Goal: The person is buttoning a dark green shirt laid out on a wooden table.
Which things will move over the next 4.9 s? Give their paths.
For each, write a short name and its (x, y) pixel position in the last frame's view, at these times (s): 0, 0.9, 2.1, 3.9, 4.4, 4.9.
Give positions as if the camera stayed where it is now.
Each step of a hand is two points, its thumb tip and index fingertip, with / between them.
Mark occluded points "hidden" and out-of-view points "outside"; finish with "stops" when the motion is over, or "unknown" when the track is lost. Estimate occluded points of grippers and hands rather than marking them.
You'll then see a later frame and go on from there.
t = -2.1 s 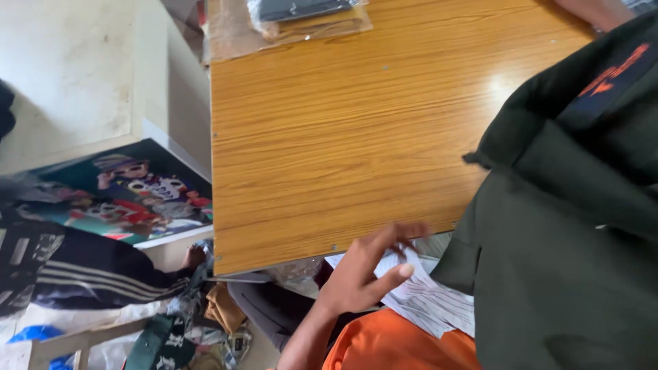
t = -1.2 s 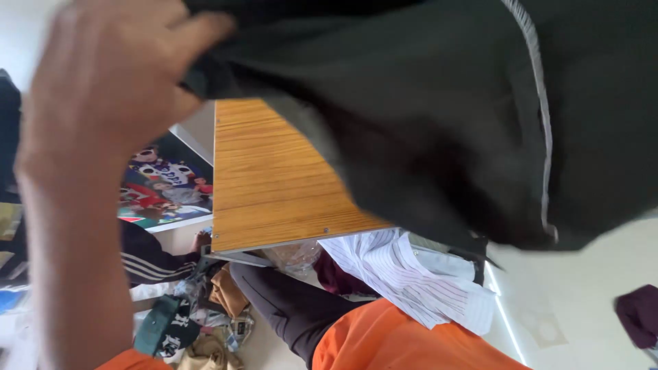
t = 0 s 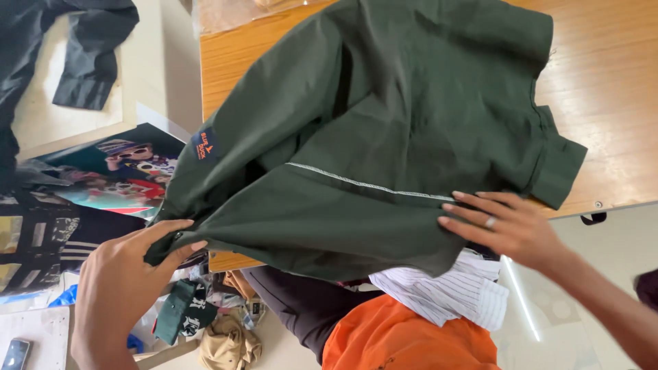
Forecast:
dark green shirt: (380, 139) (393, 136) (407, 161) (439, 132) (425, 151) (413, 148)
left hand: (199, 243)/(183, 223) outside (362, 137)/(365, 103) (357, 115)/(348, 112) (361, 112)/(350, 102) (376, 108)/(373, 83)
right hand: (475, 224)/(445, 213) (485, 72)/(509, 43) (489, 85)/(486, 85) (654, 79)/(657, 101) (410, 249)/(407, 223) (485, 183)/(485, 167)

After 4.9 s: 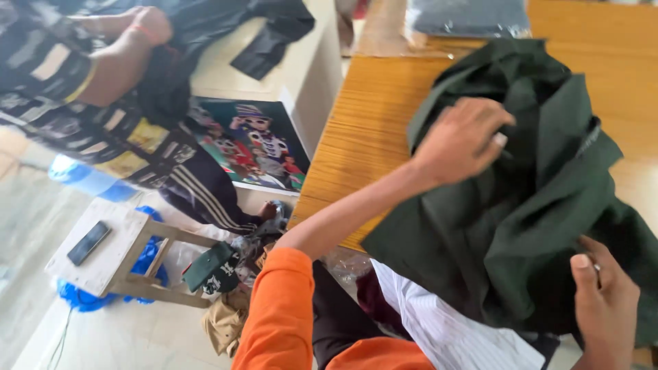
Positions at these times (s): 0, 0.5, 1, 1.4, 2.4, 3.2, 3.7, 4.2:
dark green shirt: (519, 190) (506, 200) (515, 210) (523, 207) (529, 185) (513, 182) (495, 195) (472, 172)
left hand: (503, 140)/(510, 118) (629, 198)/(614, 160) (550, 141)/(541, 128) (561, 125)/(549, 116) (530, 94)/(498, 78) (471, 35)/(478, 49) (426, 92)/(417, 105) (397, 92)/(384, 109)
right hand: (582, 252)/(583, 241) (547, 261)/(571, 248) (469, 249)/(481, 249) (450, 249)/(455, 242) (496, 265)/(498, 240) (530, 282)/(539, 257) (522, 257)/(547, 267) (538, 236)/(554, 251)

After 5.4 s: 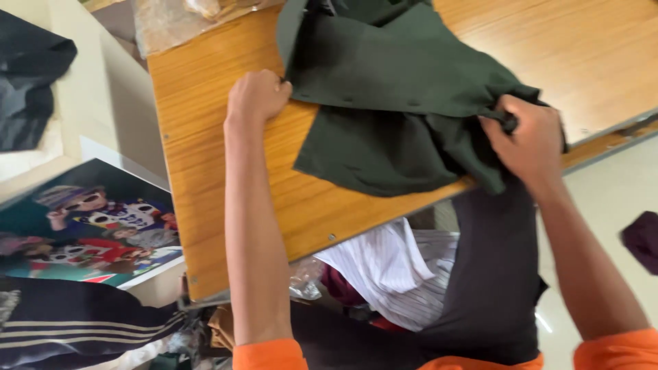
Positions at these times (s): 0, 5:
dark green shirt: (401, 92) (420, 112)
left hand: (286, 81)/(276, 90) (352, 24)/(338, 13)
right hand: (480, 115)/(501, 126) (497, 154)/(478, 128)

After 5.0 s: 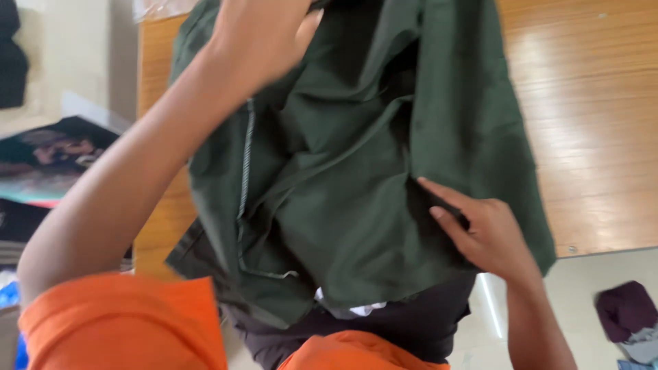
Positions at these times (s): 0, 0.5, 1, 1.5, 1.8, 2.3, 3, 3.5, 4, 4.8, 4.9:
dark green shirt: (360, 154) (345, 151) (316, 141) (358, 144) (362, 140) (365, 144) (359, 151) (338, 140) (346, 142) (336, 143) (333, 142)
left hand: (300, 41)/(288, 24) (202, 157)/(167, 109) (107, 85)/(64, 61) (333, 145)/(320, 105) (230, 234)/(212, 193) (412, 294)/(405, 256) (395, 199)/(373, 176) (360, 162)/(344, 148) (356, 161)/(346, 151) (340, 145)/(323, 151) (342, 148)/(326, 154)
right hand: (431, 213)/(423, 180) (442, 176)/(432, 147) (435, 185)/(427, 154) (434, 188)/(425, 155) (442, 196)/(434, 160) (454, 182)/(446, 149) (447, 190)/(441, 141) (395, 147)/(405, 146) (391, 150)/(399, 143) (401, 150)/(390, 137) (398, 147)/(388, 133)

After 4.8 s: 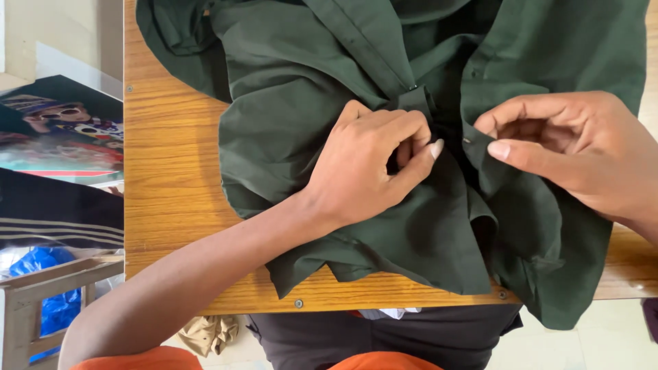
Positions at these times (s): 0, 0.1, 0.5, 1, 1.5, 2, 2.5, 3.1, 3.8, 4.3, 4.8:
dark green shirt: (416, 139) (414, 138) (406, 119) (412, 102) (439, 131) (444, 131) (445, 134) (439, 129) (434, 136) (428, 138) (435, 151)
left hand: (435, 145)/(410, 152) (437, 150)/(412, 156) (436, 155)/(426, 153) (448, 174)/(443, 170) (456, 179)/(449, 178) (457, 175)/(451, 180) (458, 170)/(446, 184) (459, 158)/(442, 178) (448, 168)/(441, 165) (458, 187)/(459, 165) (435, 200)/(421, 163)
right hand: (501, 151)/(483, 131) (500, 148)/(483, 127) (472, 159)/(464, 143) (473, 158)/(473, 147) (483, 182)/(479, 172) (481, 184)/(482, 167) (478, 188)/(481, 176) (489, 205)/(468, 185) (478, 207)/(491, 187) (487, 192)/(487, 194) (507, 289)/(577, 314)

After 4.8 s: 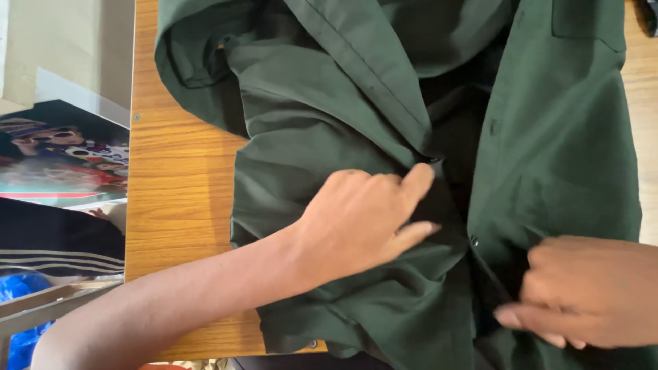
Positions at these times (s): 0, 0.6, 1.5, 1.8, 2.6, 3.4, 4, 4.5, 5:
dark green shirt: (427, 170) (442, 170) (434, 168) (428, 164) (427, 163) (426, 163) (429, 162) stops
left hand: (429, 222)/(414, 184) (462, 208)/(459, 192) (446, 174)/(440, 159) (449, 171)/(436, 160) (451, 159)/(440, 159) (453, 161)/(443, 157) (453, 156)/(446, 140) (449, 162)/(453, 155) (442, 165)/(449, 159)
right hand: (501, 305)/(569, 328) (483, 153)/(533, 156) (475, 193)/(501, 196) (477, 179)/(499, 175) (478, 164)/(487, 149) (476, 166)/(482, 150) (474, 172)/(480, 158) (477, 175)/(481, 165) (471, 182)/(489, 174)

